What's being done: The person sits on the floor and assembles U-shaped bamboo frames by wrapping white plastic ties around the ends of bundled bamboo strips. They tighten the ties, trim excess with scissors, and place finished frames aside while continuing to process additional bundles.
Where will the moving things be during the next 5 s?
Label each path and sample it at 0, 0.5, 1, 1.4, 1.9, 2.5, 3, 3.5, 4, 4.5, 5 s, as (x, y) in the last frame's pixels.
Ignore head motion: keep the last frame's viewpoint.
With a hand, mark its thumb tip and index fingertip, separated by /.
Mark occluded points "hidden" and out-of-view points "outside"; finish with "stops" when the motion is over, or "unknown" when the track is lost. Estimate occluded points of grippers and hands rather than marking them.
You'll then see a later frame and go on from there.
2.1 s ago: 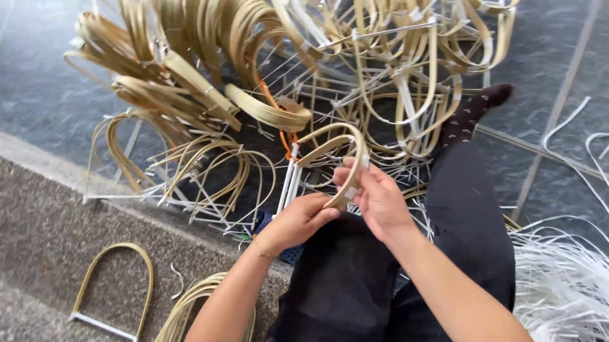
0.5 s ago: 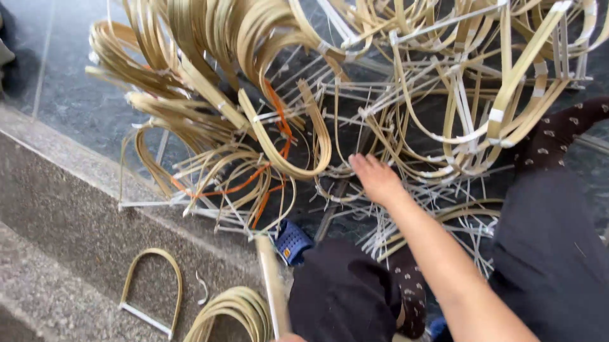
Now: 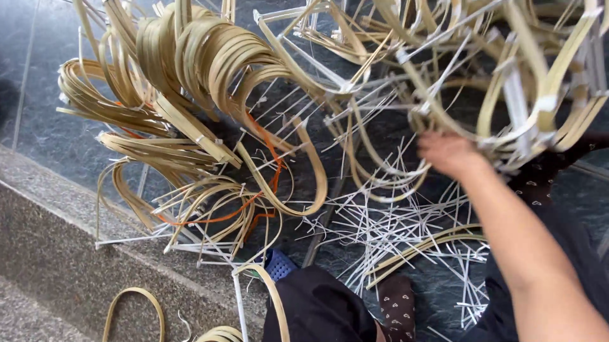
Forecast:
bamboo frame with white bindings: (557, 76) outside outside outside hidden hidden hidden hidden hidden hidden hidden
single U-shaped bamboo frame: hidden hidden hidden outside outside (147, 313) (157, 318) stops
pile of bound bamboo frames: (466, 76) (497, 21) (547, 68) stops
right hand: (438, 158)/(426, 155) (547, 100)/(536, 77) (477, 336)/(478, 289) outside outside outside (607, 331)/(600, 308) outside outside outside outside

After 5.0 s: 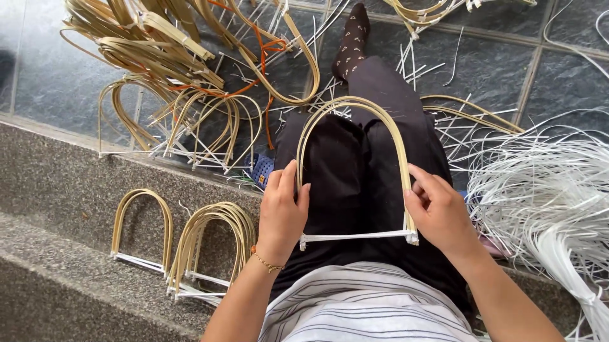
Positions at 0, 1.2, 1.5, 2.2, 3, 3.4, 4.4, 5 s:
left hand: (306, 185)/(293, 161) (306, 180)/(297, 156) (301, 178)/(283, 147) (309, 175)/(295, 148) (308, 170)/(298, 144) (307, 168)/(297, 144) (308, 169)/(297, 143) (301, 169)/(302, 150)
right hand: (406, 193)/(406, 166) (406, 188)/(409, 165) (420, 193)/(418, 164) (410, 185)/(411, 157) (409, 184)/(410, 155) (408, 183)/(409, 154) (416, 190)/(413, 163) (413, 197)/(412, 169)

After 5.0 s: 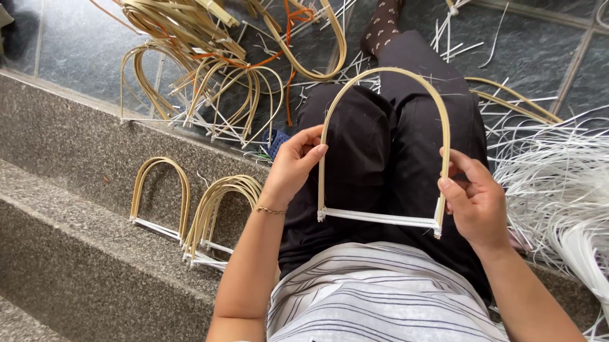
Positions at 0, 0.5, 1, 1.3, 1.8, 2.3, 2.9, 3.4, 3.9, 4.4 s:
pair of U-shaped bamboo frames: (383, 150) (422, 123) (412, 160) (402, 160) (400, 155) (417, 150) (370, 148) (412, 162) (419, 164) (416, 157)
long white plastic tie: hidden hidden hidden hidden hidden hidden hidden (526, 165) (509, 106) hidden
left hand: (326, 146)/(328, 127) (350, 130)/(354, 108) (353, 155)/(357, 138) (345, 159)/(346, 138) (359, 152)/(371, 122) (365, 151)/(375, 129) (331, 144)/(328, 126) (375, 167)/(385, 147) (396, 172)/(403, 153) (394, 165)/(401, 148)
right hand: (442, 181)/(443, 153) (477, 160)/(487, 133) (457, 176)/(467, 161) (449, 180)/(464, 157) (434, 166)/(444, 160) (463, 182)/(481, 167) (538, 236)/(551, 235) (538, 162)/(530, 160) outside unknown

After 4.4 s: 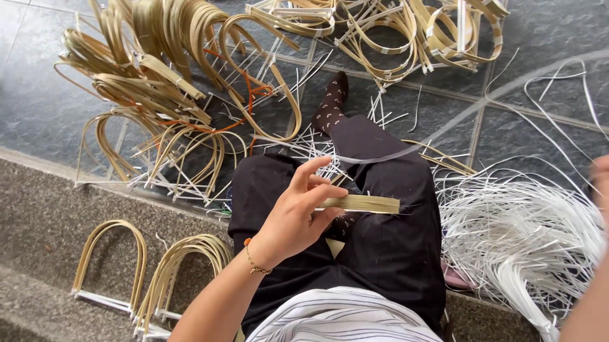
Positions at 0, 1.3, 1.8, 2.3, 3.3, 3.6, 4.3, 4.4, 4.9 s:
pair of U-shaped bamboo frames: (356, 203) (351, 212) (352, 219) (348, 214) (351, 221) stops
long white plastic tie: hidden (386, 173) (355, 183) (346, 230) (426, 172) (393, 201) (441, 119) (423, 130) (383, 246)
left hand: (339, 211)/(343, 196) (341, 222)/(358, 202) (345, 231)/(354, 209) (344, 224)/(349, 209) (344, 231)/(350, 214) (344, 231)/(348, 214) (346, 238)/(358, 218) (348, 236)/(357, 217) (349, 239)/(352, 223)

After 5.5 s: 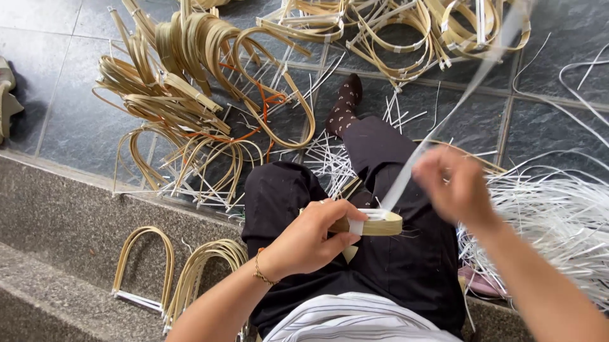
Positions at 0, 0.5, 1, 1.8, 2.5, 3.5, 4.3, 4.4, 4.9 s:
long white plastic tie: (433, 138) (396, 264) (411, 164) (406, 233) (352, 194) (432, 184) (370, 183) (364, 254) (452, 163)
left hand: (356, 238)/(362, 220) (357, 241)/(360, 225) (361, 241)/(368, 219) (360, 245)/(359, 221) (356, 231)/(360, 213) (368, 235)/(378, 209) (362, 226)/(367, 207) (364, 226)/(369, 207) (382, 233)/(375, 209)
right hand: (420, 163)/(421, 171) (372, 249)/(375, 239) (404, 136)/(402, 137) (355, 219)/(352, 214) (386, 220)/(381, 219) (388, 193)/(387, 207) (378, 234)/(378, 231) (374, 241)/(371, 238) (514, 112)/(500, 108)

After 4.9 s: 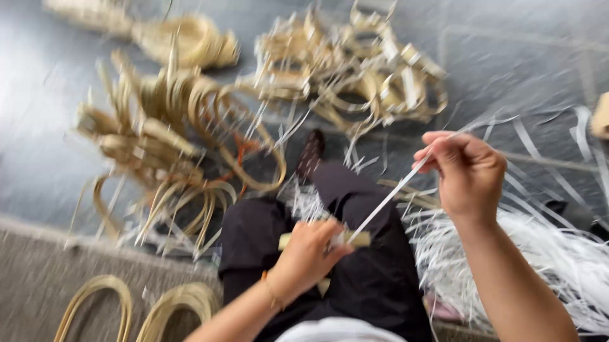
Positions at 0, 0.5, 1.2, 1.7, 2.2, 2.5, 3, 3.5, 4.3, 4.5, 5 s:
pair of U-shaped bamboo frames: (328, 240) (335, 240) (334, 243) (326, 231) (327, 236) (328, 238) (360, 213) (351, 240) (339, 237) (347, 236) (348, 201)
long white plastic tie: (400, 188) (379, 283) (393, 240) (327, 190) (343, 284) (339, 290) (423, 223) (406, 264) (435, 209) (312, 124) (309, 230)
left hand: (352, 256)/(344, 234) (352, 250)/(342, 231) (354, 255)/(336, 234) (342, 227)/(325, 206) (336, 231)/(325, 211) (341, 237)/(339, 232) (370, 242)/(352, 219) (345, 247)/(350, 225) (334, 229)/(356, 210) (283, 183)/(289, 173) (304, 226)/(309, 225)
right hand: (435, 147)/(426, 145) (431, 161)/(419, 154) (352, 237)/(344, 230) (349, 244)/(352, 238) (362, 253)/(361, 244) (341, 261)/(339, 255) (397, 213)/(385, 208) (370, 236)/(359, 210) (412, 217)/(397, 216) (391, 222)/(390, 217) (339, 224)/(337, 219)

